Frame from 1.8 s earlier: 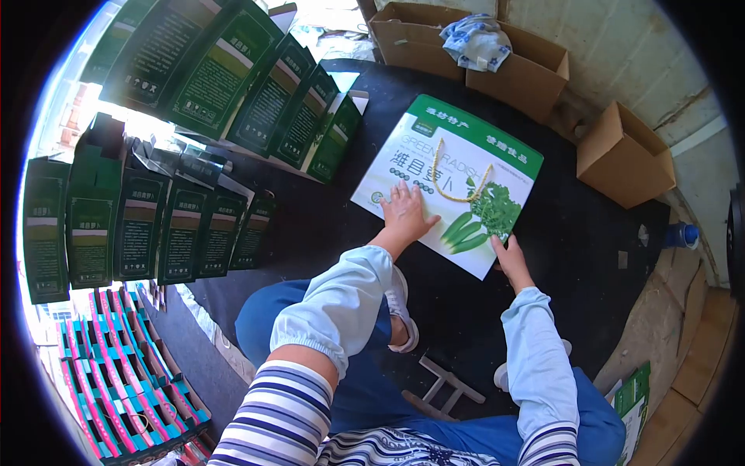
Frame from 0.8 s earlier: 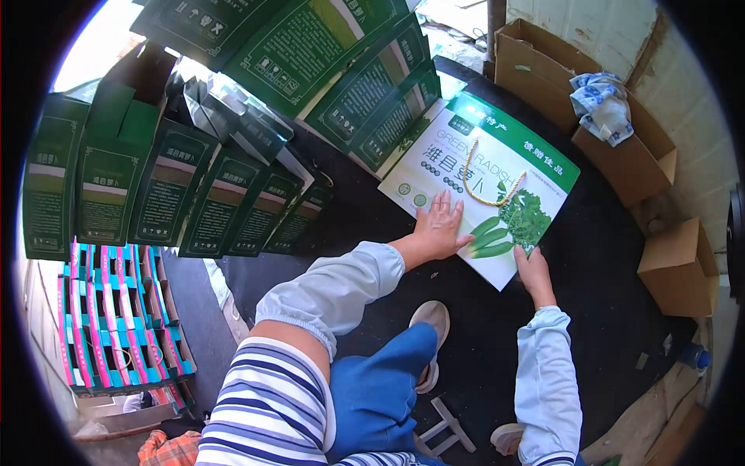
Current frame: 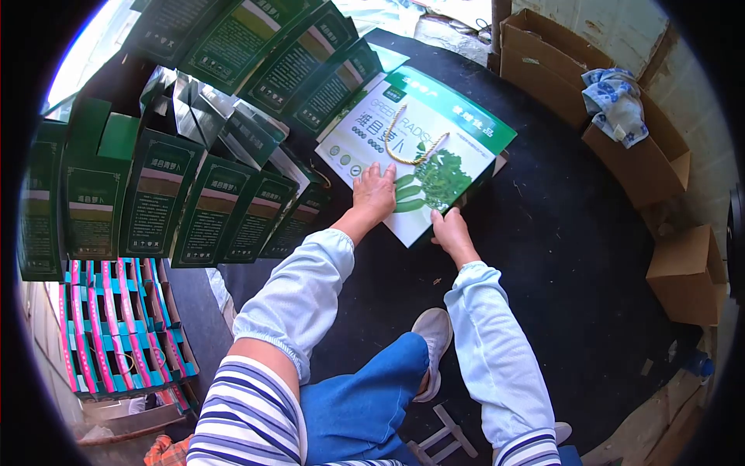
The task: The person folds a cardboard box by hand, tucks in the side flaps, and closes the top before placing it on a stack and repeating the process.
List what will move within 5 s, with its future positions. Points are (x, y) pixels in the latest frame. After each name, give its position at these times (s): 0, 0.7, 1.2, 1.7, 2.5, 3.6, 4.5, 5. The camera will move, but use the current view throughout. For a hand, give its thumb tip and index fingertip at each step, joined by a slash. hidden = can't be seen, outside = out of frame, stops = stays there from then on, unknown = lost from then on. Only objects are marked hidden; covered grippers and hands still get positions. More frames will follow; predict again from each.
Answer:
green and white radish gift box: (417, 154) (383, 135) stops
left hand: (396, 186)/(390, 164) outside/(492, 423) outside outside outside unknown
right hand: (433, 211)/(447, 213) (468, 402)/(474, 386) outside outside outside unknown

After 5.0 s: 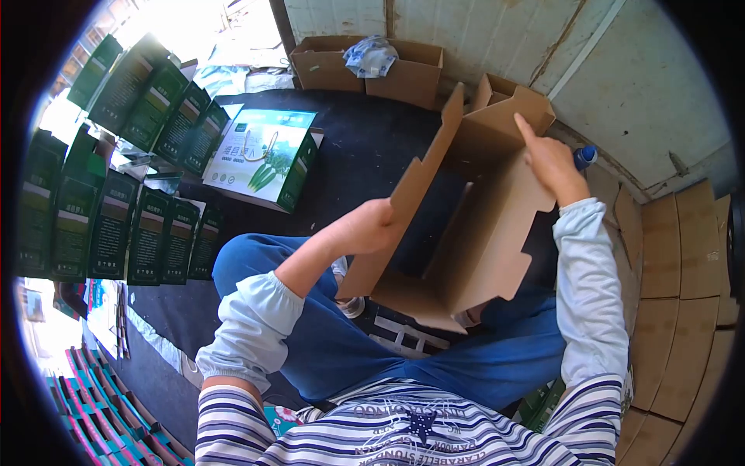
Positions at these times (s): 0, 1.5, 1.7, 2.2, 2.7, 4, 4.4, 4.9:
green and white radish gift box: (452, 216) (471, 244) (483, 245) (484, 235) (480, 245) (482, 226) (477, 227) (463, 260)
left hand: (402, 231)/(396, 226) (448, 249)/(442, 204) (454, 259)/(449, 221) (456, 287)/(446, 237) (477, 331)/(474, 303) (441, 252)/(436, 224) (390, 202)/(370, 186) (380, 219)/(388, 232)
right hand: (529, 158)/(519, 114) (456, 318)/(465, 304) (468, 290)/(481, 274) (541, 150)/(534, 152) (518, 192)/(514, 189) (498, 252)/(494, 223) (540, 192)/(544, 187) (529, 219)/(518, 226)

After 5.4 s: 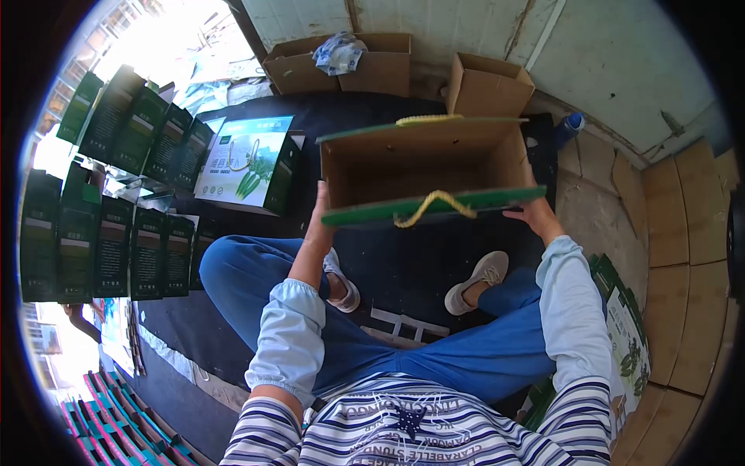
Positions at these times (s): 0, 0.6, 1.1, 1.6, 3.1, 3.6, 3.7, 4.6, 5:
green and white radish gift box: (428, 172) (424, 220) (423, 223) (420, 223) (423, 226) (420, 229) (421, 229) (429, 227) (428, 228)
left hand: (323, 186)/(340, 184) (356, 207)/(341, 199) (371, 226)/(359, 211) (355, 217)/(350, 215) (359, 216)/(349, 196) (360, 226)/(364, 211) (360, 224)/(364, 212) (365, 227)/(370, 187) (368, 226)/(371, 190)
right hand: (532, 170)/(512, 173) (489, 219)/(503, 217) (474, 228)/(488, 220) (484, 231)/(491, 218) (491, 226)/(493, 200) (491, 232)/(483, 198) (488, 232)/(482, 199) (503, 214)/(505, 228) (483, 240)/(501, 222)

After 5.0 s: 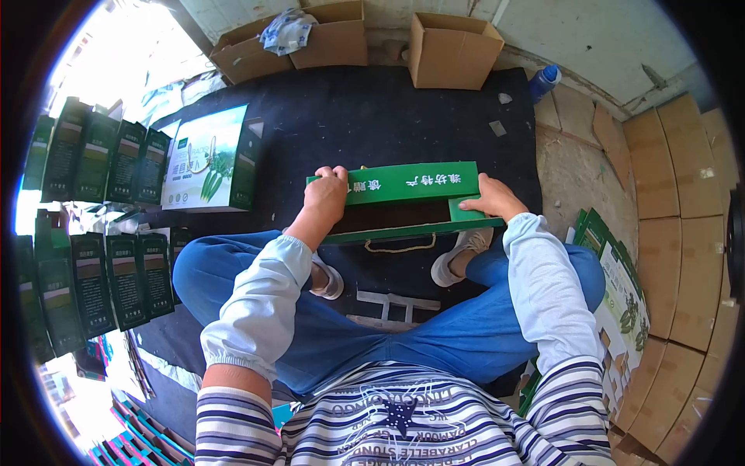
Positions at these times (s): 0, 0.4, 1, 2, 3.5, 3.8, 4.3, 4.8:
green and white radish gift box: (402, 203) (394, 201) (394, 201) (396, 193) (221, 133) (188, 140) stops
left hand: (337, 210)/(334, 170) (300, 221)/(284, 194) (332, 216)/(305, 200) (326, 229)/(327, 215) (169, 147)/(145, 153) (223, 161)/(199, 150) (208, 170)/(190, 155) (209, 177)/(189, 160)
right hand: (463, 208)/(480, 187) (464, 208)/(480, 186) (465, 207)/(480, 184) (467, 217)/(465, 197) (248, 143)/(256, 140) (276, 207)/(276, 207) (365, 228)/(363, 225) (357, 240)/(355, 234)

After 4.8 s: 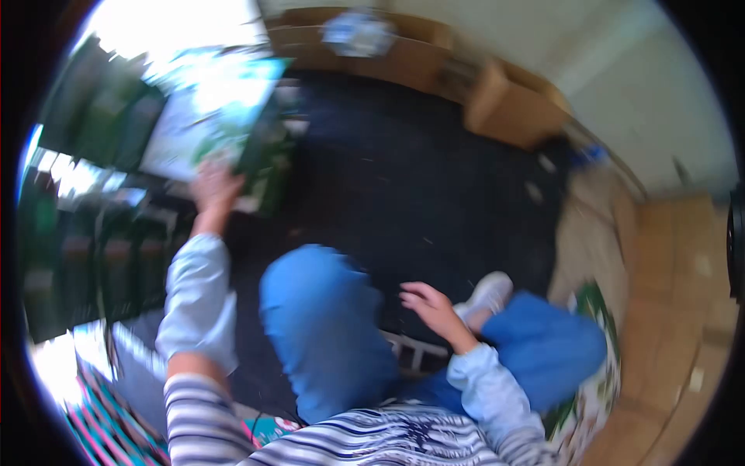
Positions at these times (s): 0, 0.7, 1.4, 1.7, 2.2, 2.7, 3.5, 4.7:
green and white radish gift box: hidden (611, 377) (601, 361) (599, 362) (599, 356) (628, 314) (549, 301) (505, 266)
left hand: (241, 177)/(221, 151) (416, 303)/(402, 267) (367, 295)/(348, 274) (366, 294)/(347, 274) (361, 293)/(343, 272) (434, 288)/(439, 246) (546, 270)/(519, 194) (386, 138)/(391, 141)
right hand: (407, 296)/(402, 287) (596, 370)/(598, 362) (566, 353)/(579, 352) (564, 351)/(571, 349) (578, 338)/(574, 341) (658, 335)/(652, 337) (647, 229)/(631, 246) (530, 299)/(538, 279)

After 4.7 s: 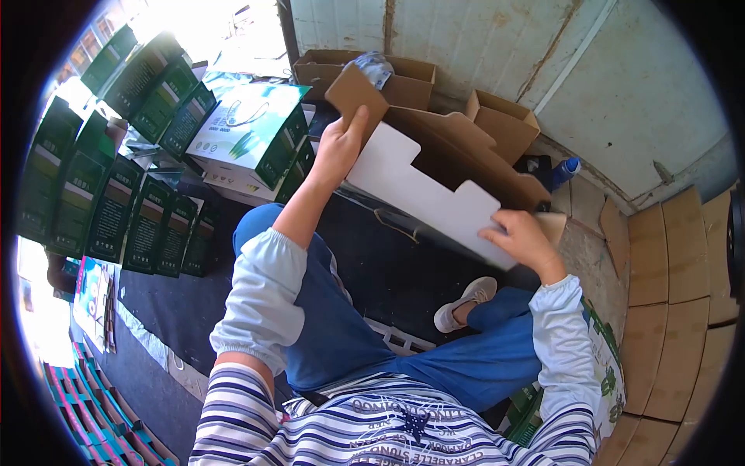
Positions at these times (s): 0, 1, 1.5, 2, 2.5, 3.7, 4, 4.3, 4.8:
green and white radish gift box: (440, 181) (437, 216) (444, 220) (437, 186) (437, 195) (422, 196) (424, 199) (427, 202) (432, 195)
left hand: (364, 109)/(371, 120) (444, 201)/(403, 174) (415, 208)/(411, 180) (408, 192)/(401, 151) (419, 200)/(417, 161) (433, 204)/(428, 166) (439, 216)/(427, 179) (437, 203)/(424, 186) (436, 241)/(423, 205)
right hand: (482, 236)/(490, 224) (421, 213)/(423, 220) (491, 212)/(511, 178) (473, 167)/(489, 127) (480, 173)/(495, 138) (437, 294)/(442, 288) (434, 270)/(438, 257) (435, 259)/(437, 227) (461, 204)/(473, 176)

